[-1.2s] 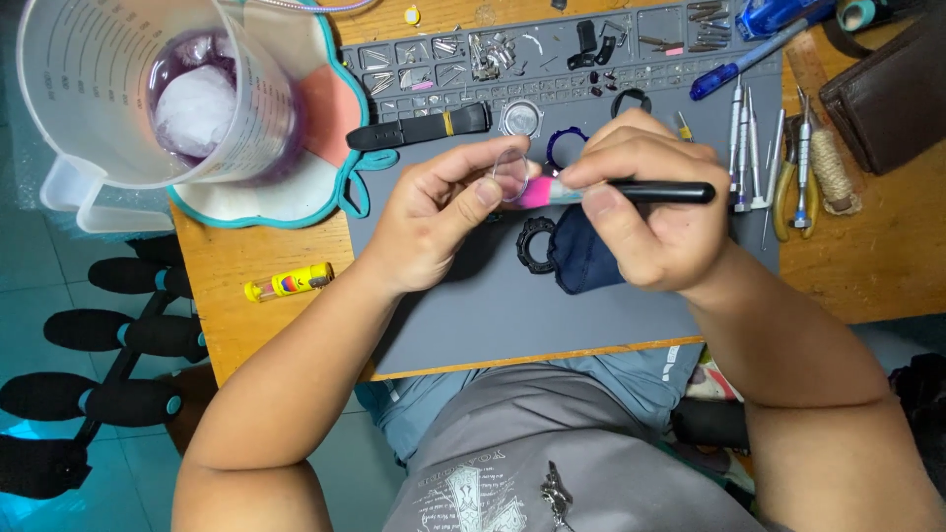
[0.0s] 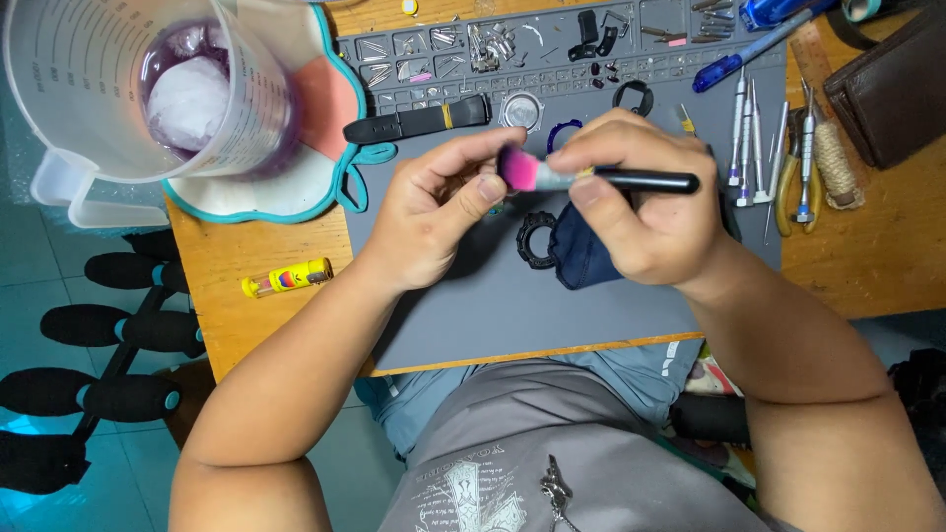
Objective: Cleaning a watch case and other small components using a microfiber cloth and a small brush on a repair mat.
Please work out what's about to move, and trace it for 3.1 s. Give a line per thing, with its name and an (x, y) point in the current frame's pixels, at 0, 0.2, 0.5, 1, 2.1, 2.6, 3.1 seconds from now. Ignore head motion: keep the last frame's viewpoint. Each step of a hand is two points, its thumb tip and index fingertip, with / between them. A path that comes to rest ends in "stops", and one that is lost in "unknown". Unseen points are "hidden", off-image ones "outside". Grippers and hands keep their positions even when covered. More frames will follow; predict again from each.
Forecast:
small brush with pink bristles and black handle: (599, 177) (618, 163) (623, 155) (609, 177) (619, 153) (593, 184) (622, 174)
left hand: (499, 186)/(516, 137) (506, 193)/(516, 135) (504, 195)/(514, 139) (505, 188)/(506, 125) (519, 206)/(512, 142) (502, 187)/(516, 141) (504, 186)/(503, 126)
right hand: (584, 177)/(562, 172) (612, 167)/(580, 154) (609, 160)/(581, 146) (588, 165)/(563, 168) (612, 147)/(578, 150) (570, 178)/(557, 172) (585, 172)/(573, 168)

